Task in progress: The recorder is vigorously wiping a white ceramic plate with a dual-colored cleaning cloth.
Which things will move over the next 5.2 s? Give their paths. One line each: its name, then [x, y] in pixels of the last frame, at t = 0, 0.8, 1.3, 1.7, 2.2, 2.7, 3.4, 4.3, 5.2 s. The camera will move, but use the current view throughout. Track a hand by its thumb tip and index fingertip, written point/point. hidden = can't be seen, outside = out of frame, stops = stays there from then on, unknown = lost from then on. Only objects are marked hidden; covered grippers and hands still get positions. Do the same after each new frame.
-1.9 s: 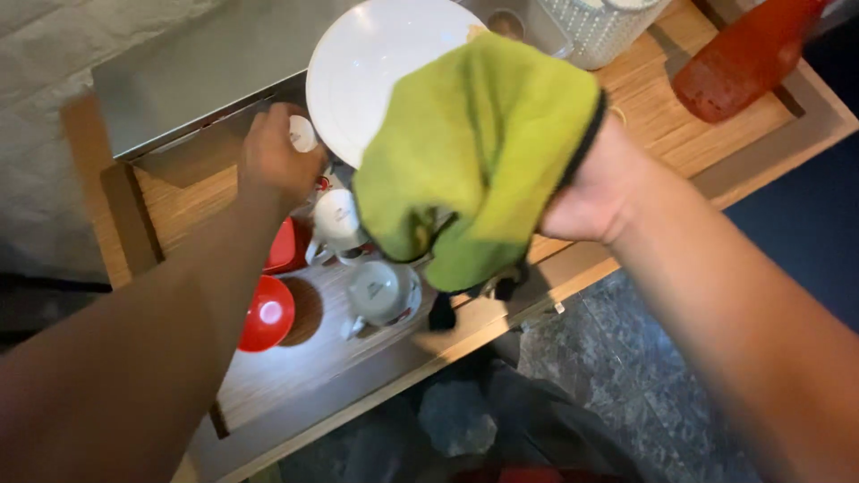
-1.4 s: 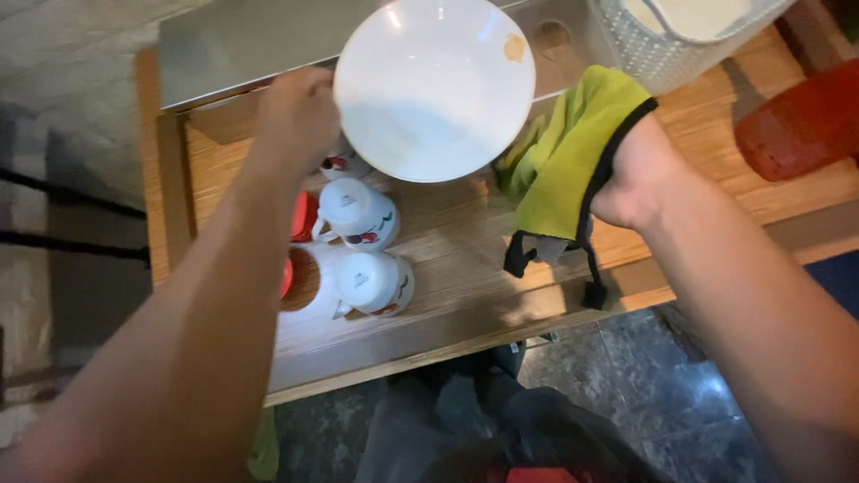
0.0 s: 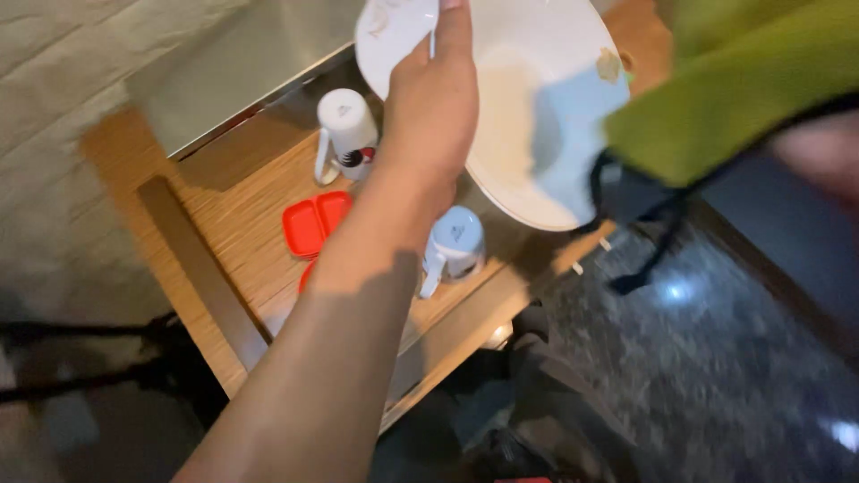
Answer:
green and gray cleaning cloth: [732, 101] [535, 142] [599, 194] [577, 203] [571, 158] [568, 247] [556, 245] [544, 231] [532, 237]
white ceramic deep plate: [530, 107] [662, 117] [668, 177] [669, 213] [631, 194] [529, 204] [515, 201] [471, 250] [487, 275]
left hand: outside/[474, 19] [505, 97]/[508, 82] [570, 101]/[573, 137] [545, 145]/[553, 142] [535, 143]/[528, 146] [482, 142]/[523, 152] [466, 151]/[511, 158] [449, 183]/[485, 190] [448, 185]/[485, 197]
right hand: [569, 69]/[558, 27] [518, 125]/[532, 30] [569, 230]/[576, 141] [580, 232]/[577, 183] [559, 176]/[577, 125] [522, 244]/[515, 197] [492, 261]/[517, 170] [499, 277]/[505, 211] [484, 265]/[498, 206]

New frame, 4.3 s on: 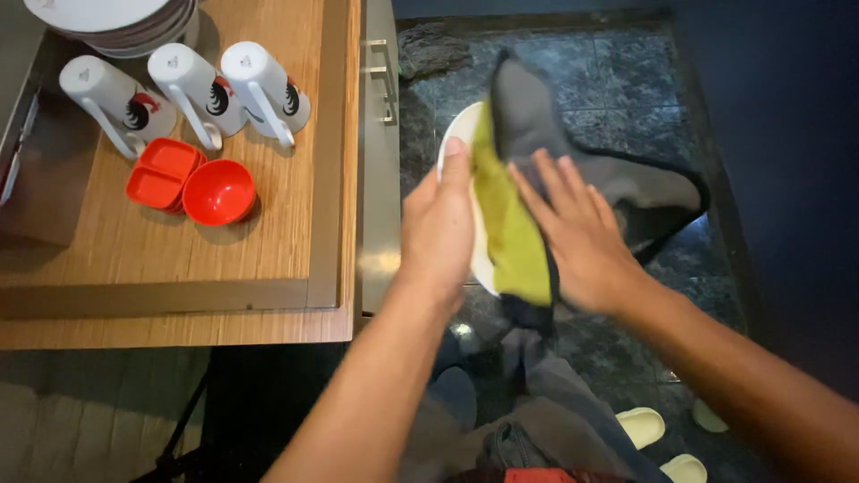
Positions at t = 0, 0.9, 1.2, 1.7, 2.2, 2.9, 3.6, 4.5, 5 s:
green and gray cleaning cloth: [550, 195] [537, 203] [540, 219] [547, 242] [541, 225] [549, 205] [567, 167] [554, 206] [558, 188]
white ceramic deep plate: [517, 199] [536, 215] [526, 231] [522, 221] [528, 215] [542, 202] [559, 201] [552, 194] [550, 223]
left hand: [448, 145]/[483, 155] [447, 149]/[484, 163] [438, 164]/[486, 184] [440, 158]/[482, 177] [432, 144]/[481, 161] [449, 126]/[491, 152] [479, 113]/[511, 138] [492, 116]/[521, 141] [462, 143]/[505, 155]
right hand: [506, 250]/[505, 177] [488, 239]/[496, 173] [509, 279]/[494, 209] [507, 271]/[538, 204] [511, 300]/[504, 203] [480, 251]/[516, 161] [516, 231]/[526, 152] [500, 255]/[522, 189] [510, 268]/[509, 189]

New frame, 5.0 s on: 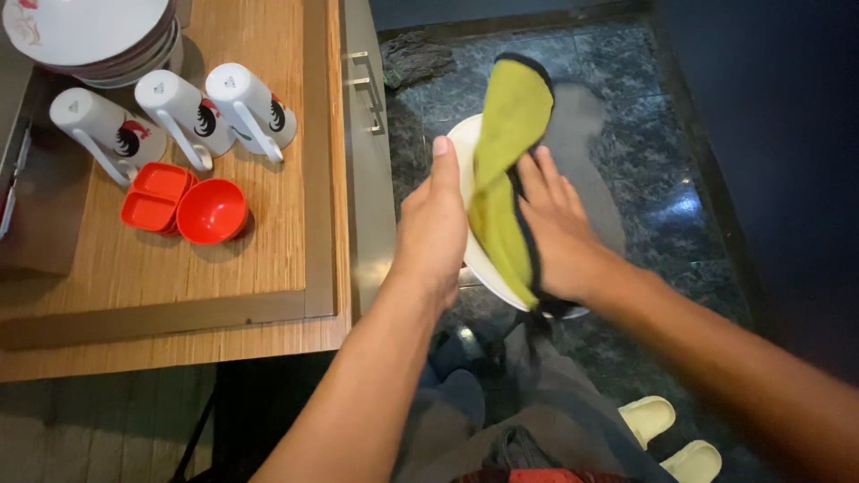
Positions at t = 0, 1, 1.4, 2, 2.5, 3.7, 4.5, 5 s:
green and gray cleaning cloth: [537, 181] [506, 216] [520, 220] [521, 213] [517, 216] [475, 218] [491, 209] [536, 174]
white ceramic deep plate: [530, 215] [500, 223] [504, 224] [500, 227] [516, 229] [469, 225] [497, 219] [521, 230]
left hand: [437, 142]/[482, 152] [388, 161]/[443, 175] [400, 145]/[451, 154] [416, 157]/[465, 167] [422, 165]/[463, 168] [365, 178]/[418, 185] [383, 159]/[430, 162] [403, 148]/[453, 156]
right hand: [497, 263]/[490, 185] [452, 297]/[439, 204] [473, 291]/[453, 201] [498, 296]/[482, 220] [463, 239]/[477, 169] [433, 277]/[421, 196] [460, 252]/[440, 197] [502, 258]/[474, 209]

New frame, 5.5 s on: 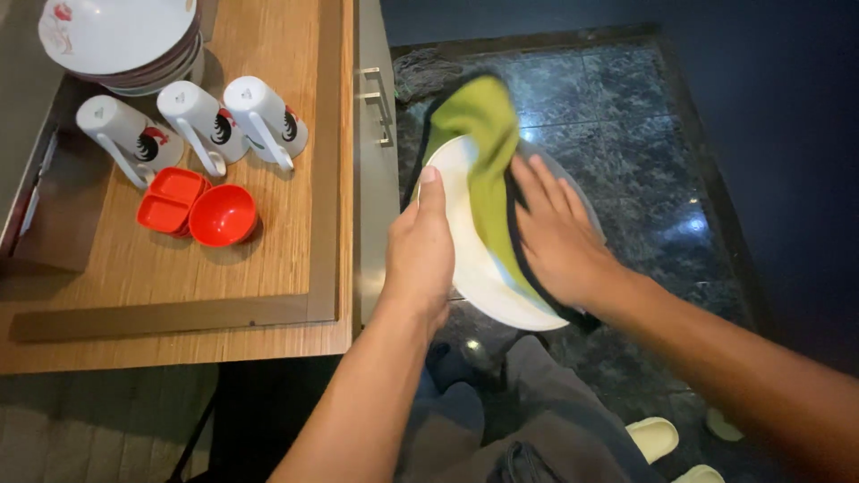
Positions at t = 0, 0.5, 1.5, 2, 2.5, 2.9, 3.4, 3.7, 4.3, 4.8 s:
green and gray cleaning cloth: [507, 195] [524, 114] [535, 143] [527, 203] [536, 264] [549, 215] [584, 266] [535, 252] [585, 197] [531, 204]
white ceramic deep plate: [507, 232] [518, 133] [536, 157] [537, 183] [516, 276] [536, 256] [529, 267] [505, 242] [520, 231] [503, 222]
left hand: [430, 174]/[468, 185] [452, 50]/[475, 82] [426, 100]/[472, 115] [455, 118]/[489, 140] [414, 227]/[465, 226] [409, 209]/[458, 200] [415, 224]/[473, 211] [388, 203]/[457, 193] [395, 191]/[450, 171] [385, 186]/[444, 174]
right hand: [503, 240]/[483, 199] [491, 154]/[487, 119] [470, 174]/[463, 154] [495, 195]/[476, 155] [466, 302]/[457, 241] [471, 291]/[458, 225] [541, 344]/[508, 289] [511, 341]/[478, 286] [468, 238]/[464, 194] [460, 282]/[450, 225]

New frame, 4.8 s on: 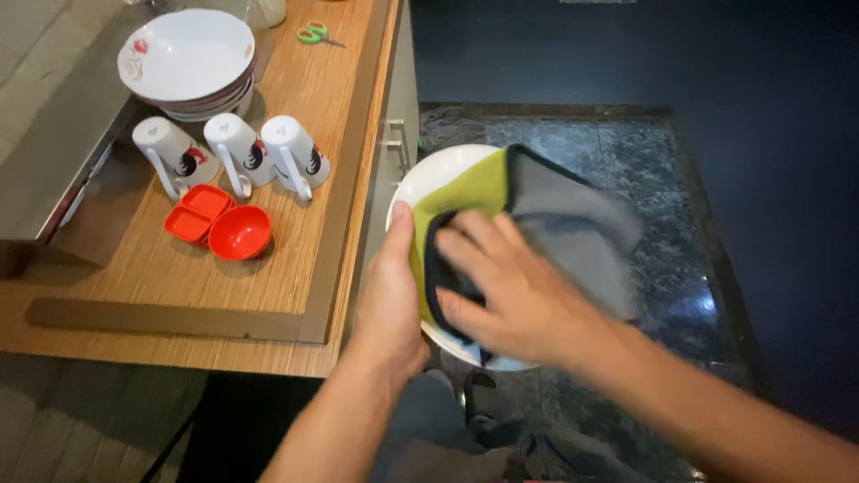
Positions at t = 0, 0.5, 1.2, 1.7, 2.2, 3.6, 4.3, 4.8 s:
green and gray cleaning cloth: [523, 241] [524, 143] [574, 278] [562, 268] [539, 263] [567, 285] [576, 288] [581, 289]
white ceramic deep plate: [497, 255] [502, 138] [553, 296] [553, 293] [525, 284] [548, 264] [568, 271] [559, 269]
left hand: [393, 210]/[448, 207] [422, 86]/[477, 95] [488, 233]/[527, 243] [476, 221]/[521, 226] [442, 227]/[490, 230] [468, 201]/[513, 210] [491, 202]/[529, 216] [478, 199]/[529, 205]
right hand: [451, 305]/[449, 253] [463, 163]/[477, 111] [543, 345]/[536, 300] [521, 293]/[530, 247] [475, 291]/[473, 263] [511, 327]/[493, 272] [509, 278]/[507, 232] [525, 313]/[509, 268]

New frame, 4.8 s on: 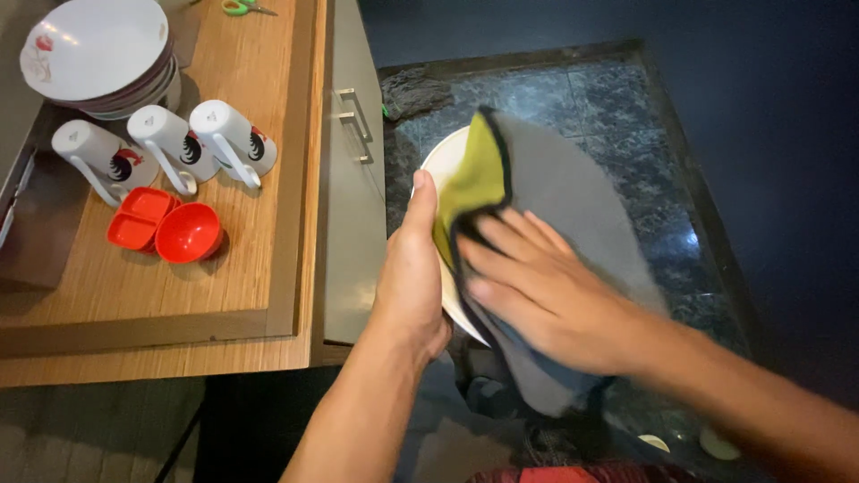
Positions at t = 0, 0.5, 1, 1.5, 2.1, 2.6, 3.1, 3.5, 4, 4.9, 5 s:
green and gray cleaning cloth: [544, 255] [540, 227] [570, 222] [548, 228] [558, 217] [547, 232] [552, 243] [562, 235] [530, 259] [709, 96] [697, 97]
white ceramic deep plate: [517, 239] [513, 238] [570, 254] [528, 245] [545, 240] [526, 246] [562, 252] [553, 255] [540, 224] [516, 168] [513, 158]
left hand: [419, 176]/[480, 174] [410, 175]/[482, 178] [437, 170]/[502, 179] [417, 170]/[487, 176] [429, 170]/[484, 191] [414, 179]/[483, 179] [430, 172]/[503, 177] [455, 168]/[506, 192] [456, 166]/[514, 200] [399, 90]/[471, 99] [391, 80]/[456, 88]
right hand: [488, 289]/[470, 243] [515, 304]/[475, 261] [486, 208]/[489, 154] [511, 285]/[495, 233] [468, 236]/[477, 178] [508, 274]/[471, 231] [496, 262]/[480, 177] [500, 220]/[516, 214] [497, 291]/[488, 235] [555, 179]/[523, 179] [531, 172]/[508, 162]

